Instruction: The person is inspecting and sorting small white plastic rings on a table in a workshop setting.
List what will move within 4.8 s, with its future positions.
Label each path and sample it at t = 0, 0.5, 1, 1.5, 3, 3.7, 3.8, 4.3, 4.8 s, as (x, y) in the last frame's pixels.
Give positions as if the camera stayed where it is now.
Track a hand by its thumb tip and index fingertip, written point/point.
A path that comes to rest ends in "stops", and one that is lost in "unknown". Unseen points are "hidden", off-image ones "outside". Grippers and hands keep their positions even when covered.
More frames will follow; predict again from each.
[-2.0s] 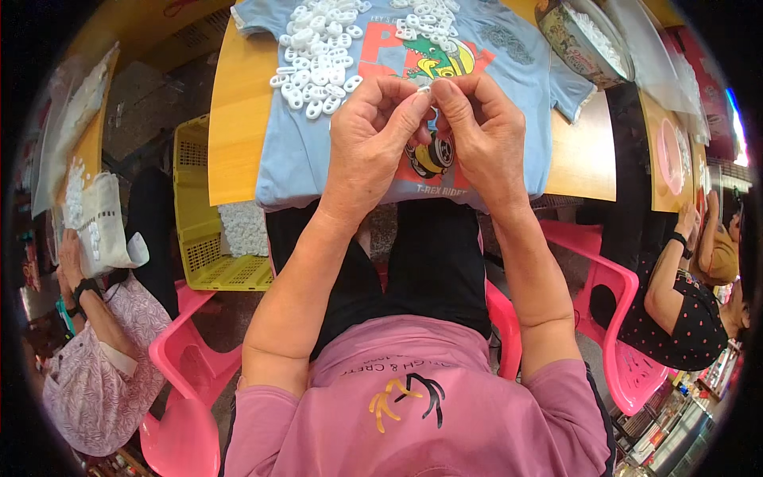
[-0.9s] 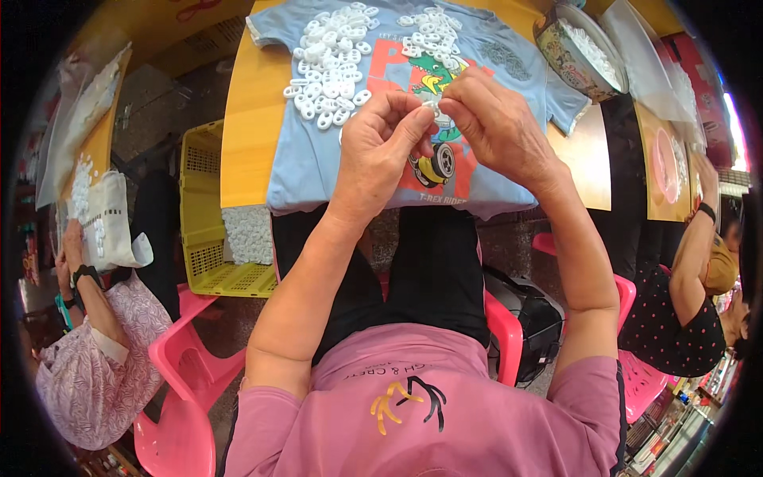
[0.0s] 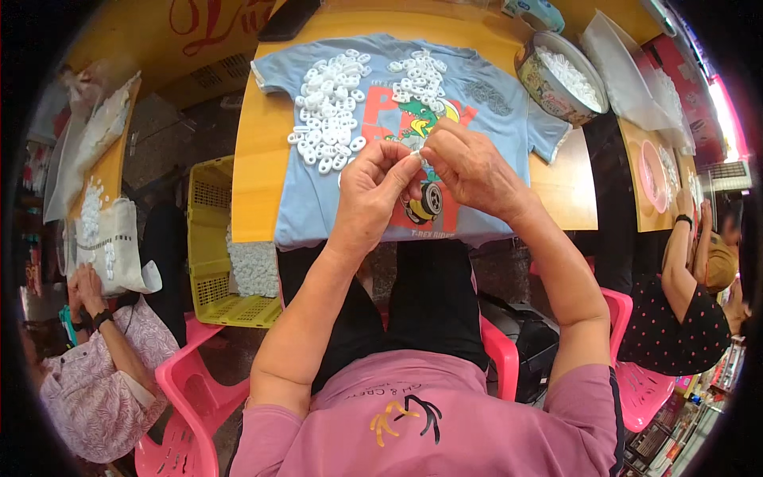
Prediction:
small white plastic insert: (416, 154) (418, 153) (425, 154) (428, 156) (407, 144) (411, 146) (411, 147) (410, 145) (402, 139)
white oval plastic ring: hidden hidden hidden hidden (428, 139) (430, 138) (429, 138) (422, 142) (407, 137)
left hand: (415, 159)/(414, 158) (416, 157)/(415, 157) (423, 162)/(419, 164) (425, 163)/(424, 165) (404, 150)/(404, 147) (410, 152)/(409, 151) (410, 151)/(408, 151) (411, 151)/(409, 151) (401, 146)/(401, 146)
right hand: (426, 152)/(438, 153) (424, 152)/(434, 152) (415, 56)/(414, 49) (403, 63)/(403, 57) (440, 145)/(423, 128) (440, 144)/(423, 126) (439, 145)/(421, 127) (432, 147)/(418, 128) (416, 145)/(409, 125)

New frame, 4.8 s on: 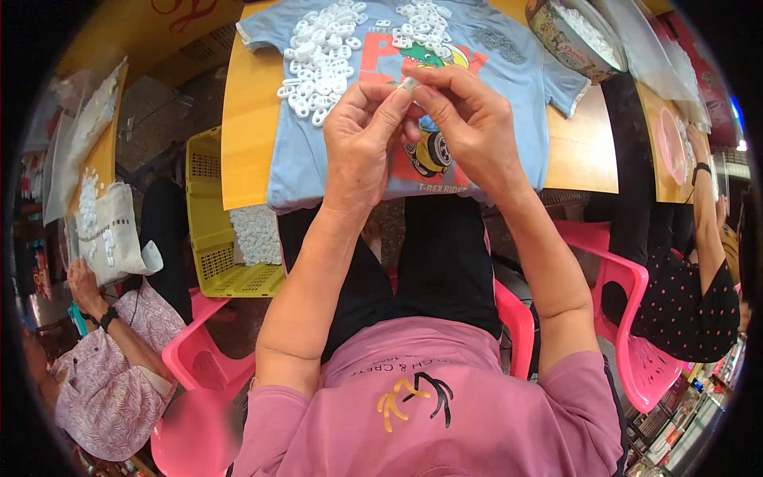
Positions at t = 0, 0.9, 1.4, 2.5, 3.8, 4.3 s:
white oval plastic ring: (410, 83) (395, 185) (265, 221) hidden hidden hidden
small white plastic insert: hidden hidden hidden hidden (430, 94) (415, 88)
left hand: (404, 92)/(405, 93) (386, 208)/(434, 177) (264, 226)/(288, 193) (388, 149)/(392, 125) (423, 101)/(422, 95) (410, 95)/(405, 86)
right hand: (422, 92)/(412, 71) (417, 198)/(413, 98) (361, 192)/(351, 111) (389, 16)/(392, 10) (529, 71)/(531, 66) (493, 48)/(495, 44)

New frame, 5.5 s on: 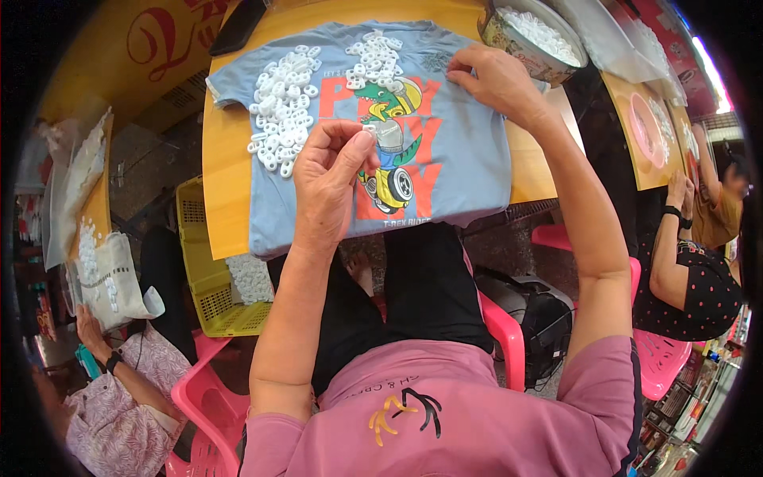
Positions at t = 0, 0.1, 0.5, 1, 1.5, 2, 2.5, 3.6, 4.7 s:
right hand: (458, 73)/(459, 66) (454, 72)/(456, 67) (453, 81)/(457, 77) (458, 94)/(462, 88) (439, 94)/(430, 86) (388, 119)/(376, 119) (387, 114)/(378, 118) (380, 119)/(380, 122) (386, 117)/(382, 122)

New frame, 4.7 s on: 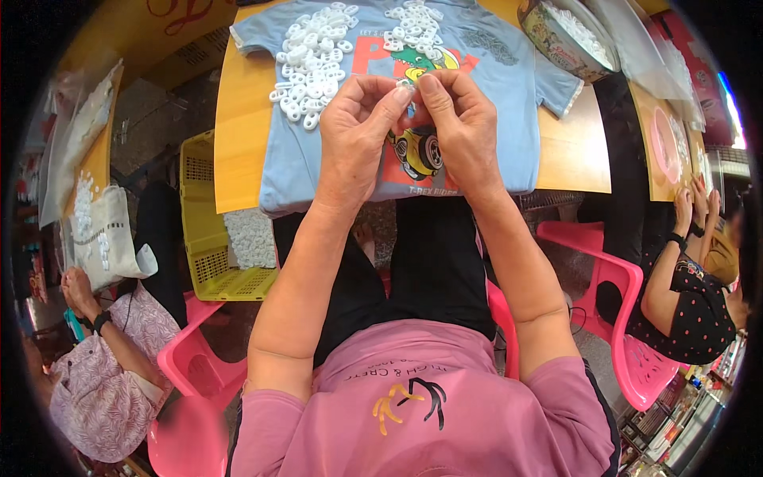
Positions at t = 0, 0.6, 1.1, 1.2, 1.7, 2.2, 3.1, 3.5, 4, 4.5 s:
small white plastic insert: (404, 83) (404, 84) (405, 84) (403, 85) (402, 86) (406, 97) (410, 100) (403, 85) (407, 90) (397, 84)
left hand: (405, 91)/(400, 89) (405, 92)/(399, 90) (406, 93)/(401, 91) (406, 94)/(401, 91) (407, 95)/(402, 93) (405, 106)/(401, 104) (410, 106)/(408, 103) (407, 94)/(404, 94) (408, 98)/(403, 93) (397, 92)/(395, 89)
right hand: (425, 81)/(418, 86) (421, 81)/(413, 87) (420, 83)/(414, 88) (417, 84)/(414, 88) (416, 83)/(413, 85) (426, 101)/(430, 93) (424, 100)/(433, 99) (418, 70)/(422, 73) (354, 44)/(350, 39) (421, 57)/(401, 49)

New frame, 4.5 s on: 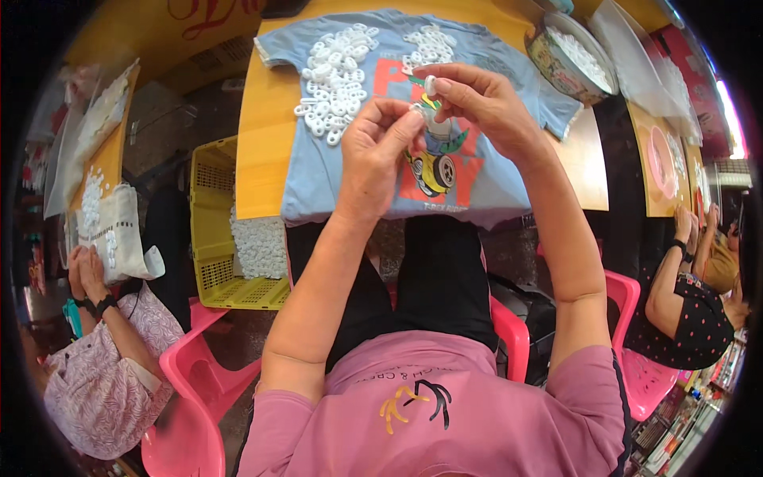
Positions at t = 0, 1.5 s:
white oval plastic ring: (430, 86) (435, 105)
right hand: (439, 83)/(420, 74) (446, 109)/(430, 91)

